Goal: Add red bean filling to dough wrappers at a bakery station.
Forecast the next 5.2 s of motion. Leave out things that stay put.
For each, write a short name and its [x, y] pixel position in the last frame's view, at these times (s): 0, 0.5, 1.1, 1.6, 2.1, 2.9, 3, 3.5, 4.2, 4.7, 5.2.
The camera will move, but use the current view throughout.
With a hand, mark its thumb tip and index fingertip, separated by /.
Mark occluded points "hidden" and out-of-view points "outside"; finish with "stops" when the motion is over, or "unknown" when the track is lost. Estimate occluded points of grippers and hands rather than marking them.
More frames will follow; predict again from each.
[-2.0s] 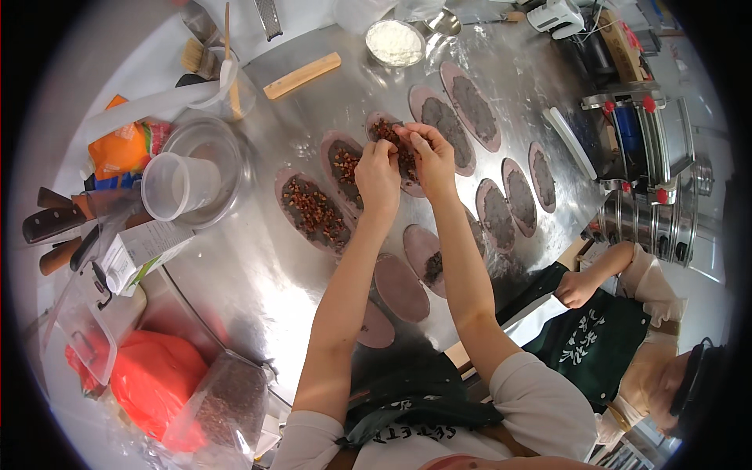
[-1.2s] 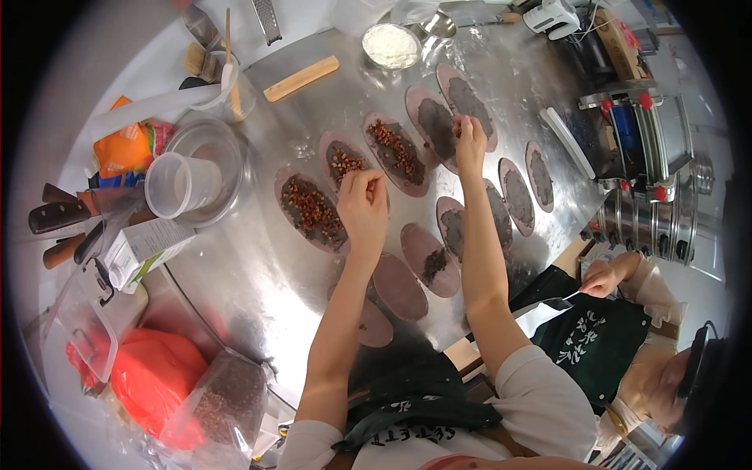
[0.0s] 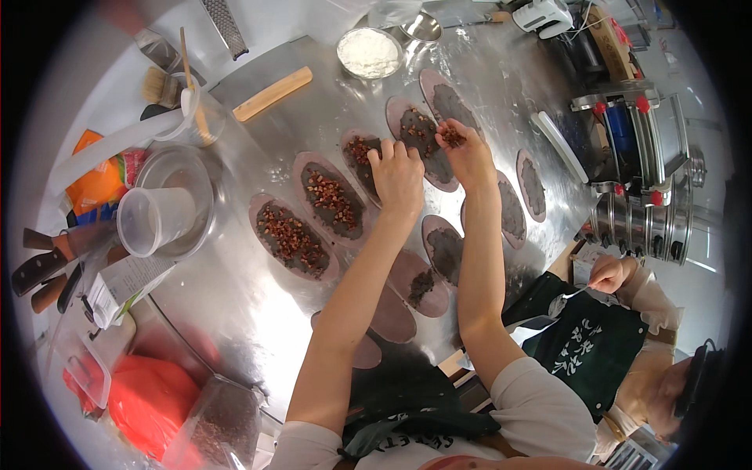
clear plastic bag of red beans: [223, 428] [223, 428] [223, 428] [223, 428] [223, 428] [223, 428] [223, 428] [223, 428] [223, 428] [209, 424] [253, 462]
handful of red beans: [451, 136] [426, 129] [449, 149] hidden hidden hidden hidden hidden hidden hidden hidden
left hand: [410, 163]/[408, 163] [409, 128]/[414, 123] [363, 263]/[366, 256] [311, 412]/[310, 409] outside outside outside outside outside/[180, 464] [186, 459]/[188, 456] outside
right hand: [462, 123]/[449, 122] [430, 128]/[430, 116] [449, 149]/[447, 140] [432, 137]/[436, 136] outside [215, 434]/[205, 428] [214, 433]/[205, 427] [198, 447]/[199, 435] [213, 455]/[208, 450] [220, 467]/[220, 442] outside

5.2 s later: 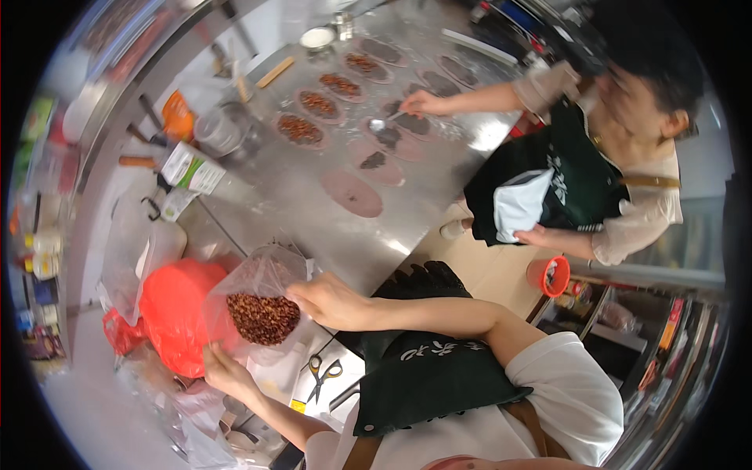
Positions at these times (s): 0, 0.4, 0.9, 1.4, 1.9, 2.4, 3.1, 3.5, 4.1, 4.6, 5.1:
clear plastic bag of red beans: [261, 310] [497, 318] [606, 289] [618, 194] [565, 86] [535, 61] [525, 74] [528, 69] stops
handful of red beans: hidden hidden hidden hidden hidden hidden hidden hidden [546, 56] [488, 24] [368, 75]
left hand: [212, 341]/[219, 345] [426, 342]/[411, 342] [596, 279]/[599, 281] [613, 182]/[611, 186] [551, 58]/[548, 62] [531, 32]/[527, 35] [515, 76]/[502, 74] [514, 73]/[501, 72] [507, 77]/[506, 79] [473, 50]/[469, 49] [378, 90]/[365, 85]
right hand: [299, 299]/[301, 300] [544, 349]/[542, 346] [637, 292]/[632, 294] [645, 188]/[641, 191] [592, 92]/[589, 96] [557, 53]/[554, 50] [517, 63]/[520, 55] [520, 58]/[519, 55] [539, 44]/[541, 48] [477, 12]/[480, 19] [363, 66]/[364, 74]

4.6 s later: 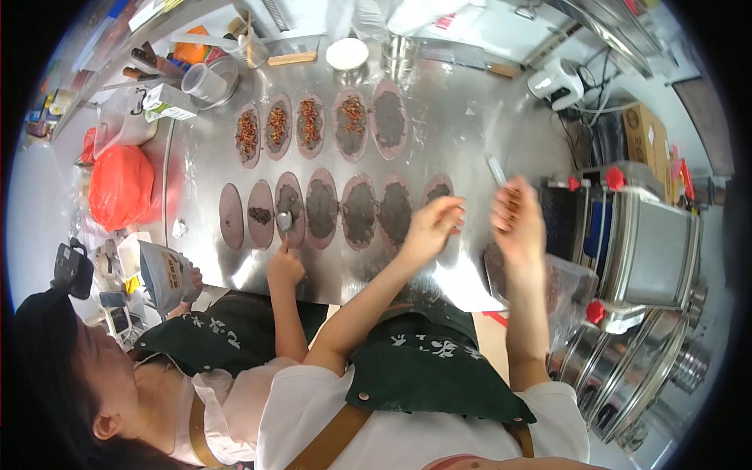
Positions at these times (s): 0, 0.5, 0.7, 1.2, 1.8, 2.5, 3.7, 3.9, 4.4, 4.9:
handful of red beans: [512, 206] [355, 128] [359, 130] [396, 124] [397, 110] [412, 101] [386, 135] [423, 136] [401, 122] [397, 103]
left hand: [458, 211]/[463, 204] [352, 150]/[349, 133] [352, 148]/[349, 132] [356, 141]/[353, 130] [384, 117]/[384, 103] [368, 122]/[370, 117] [344, 144]/[341, 134] [369, 125]/[367, 115] [387, 121]/[386, 112] [384, 100]/[386, 91]
right hand: [521, 179]/[511, 190] [358, 116]/[356, 123] [358, 118]/[360, 120] [404, 105]/[395, 111] [403, 100]/[399, 98] [417, 94]/[414, 89] [388, 125]/[384, 121] [424, 126]/[421, 120] [406, 116]/[401, 115] [400, 99]/[393, 97]

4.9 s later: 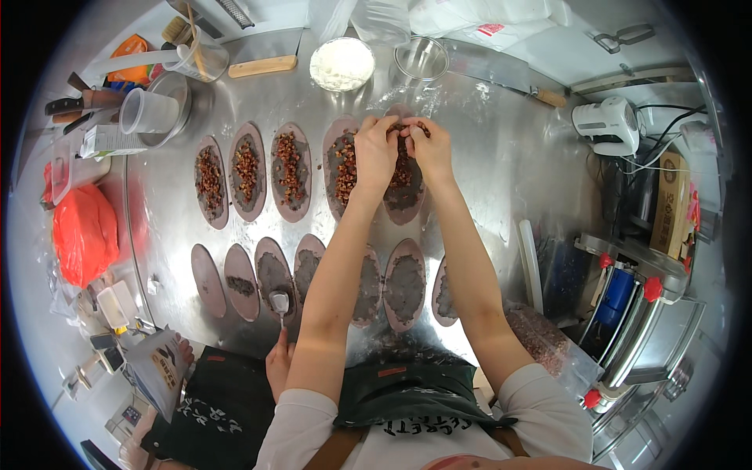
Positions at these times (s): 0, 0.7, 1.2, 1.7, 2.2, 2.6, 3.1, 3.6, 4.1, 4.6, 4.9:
handful of red beans: [408, 134] [434, 133] [434, 179] [421, 185] hidden hidden hidden hidden hidden [458, 289] [458, 270]
left hand: [391, 132]/[395, 119] [299, 159]/[297, 151] [330, 183]/[327, 176] [373, 191]/[372, 183] [370, 174]/[368, 169] [330, 150]/[328, 142] [329, 149]/[330, 138] [326, 157]/[330, 142] [396, 262]/[397, 247] [450, 286]/[454, 273] [448, 276]/[452, 261]
right hand: [412, 128]/[403, 123] [429, 122]/[422, 117] [438, 161]/[426, 159] [415, 175]/[406, 176] [423, 163]/[413, 162] [383, 152]/[377, 153] [354, 137]/[351, 143] [357, 137]/[353, 134] [411, 245]/[398, 242] [469, 288]/[459, 274] [471, 280]/[463, 262]

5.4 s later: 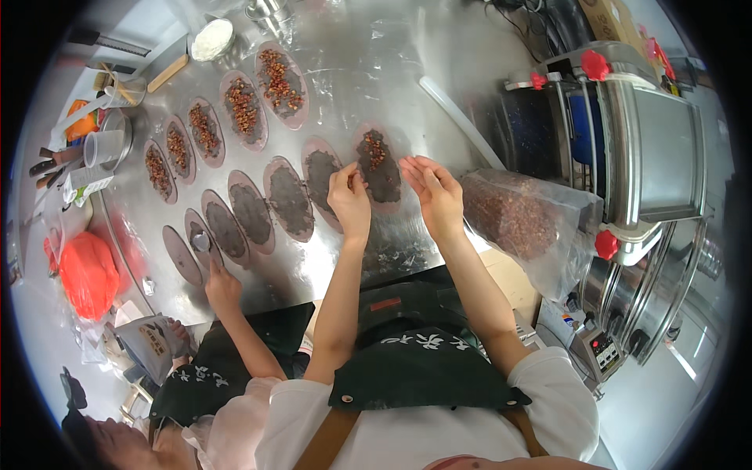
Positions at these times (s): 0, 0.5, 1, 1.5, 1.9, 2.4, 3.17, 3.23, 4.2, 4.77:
handful of red beans: hidden hidden hidden hidden [561, 242] [554, 258] [392, 171] [394, 171] [370, 179] [337, 178]
left hand: [358, 174]/[357, 164] [399, 182]/[399, 176] [466, 212]/[468, 192] [474, 220]/[475, 196] [460, 220]/[464, 206] [433, 228]/[436, 213] [378, 187]/[376, 173] [380, 188]/[376, 174] [353, 201]/[351, 190] [331, 194]/[322, 180]
right hand: [425, 168]/[413, 155] [585, 252]/[581, 239] [510, 238]/[527, 194] [517, 225]/[529, 197] [561, 209]/[550, 213] [565, 212]/[548, 232] [397, 156]/[396, 159] [398, 157]/[397, 160] [376, 159]/[365, 167] [344, 165]/[340, 165]

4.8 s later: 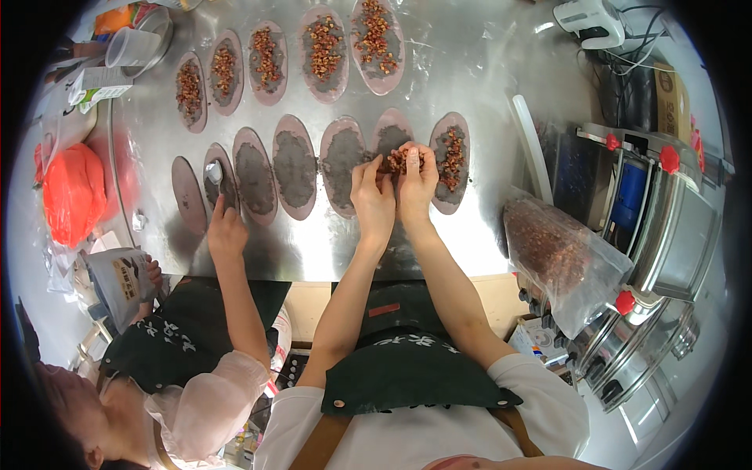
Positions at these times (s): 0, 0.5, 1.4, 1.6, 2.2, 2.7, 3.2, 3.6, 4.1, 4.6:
handful of red beans: [398, 161] [401, 161] [438, 186] [466, 176] [473, 180] [426, 159] [404, 145] [421, 156] [363, 177] [349, 149]
left hand: [386, 176]/[381, 158] [388, 171]/[389, 150] [385, 194]/[386, 176] [424, 188]/[427, 170] [427, 181]/[428, 165] [367, 122]/[365, 117] [382, 144]/[386, 135] [377, 145]/[383, 134] [354, 185]/[353, 172] [339, 158]/[340, 138]
right hand: [412, 150]/[405, 148] [411, 155]/[408, 147] [449, 179]/[446, 173] [475, 172]/[472, 166] [484, 172]/[480, 164] [436, 149]/[427, 141] [415, 139]/[409, 128] [431, 147]/[426, 135] [377, 166]/[366, 154] [373, 148]/[355, 135]

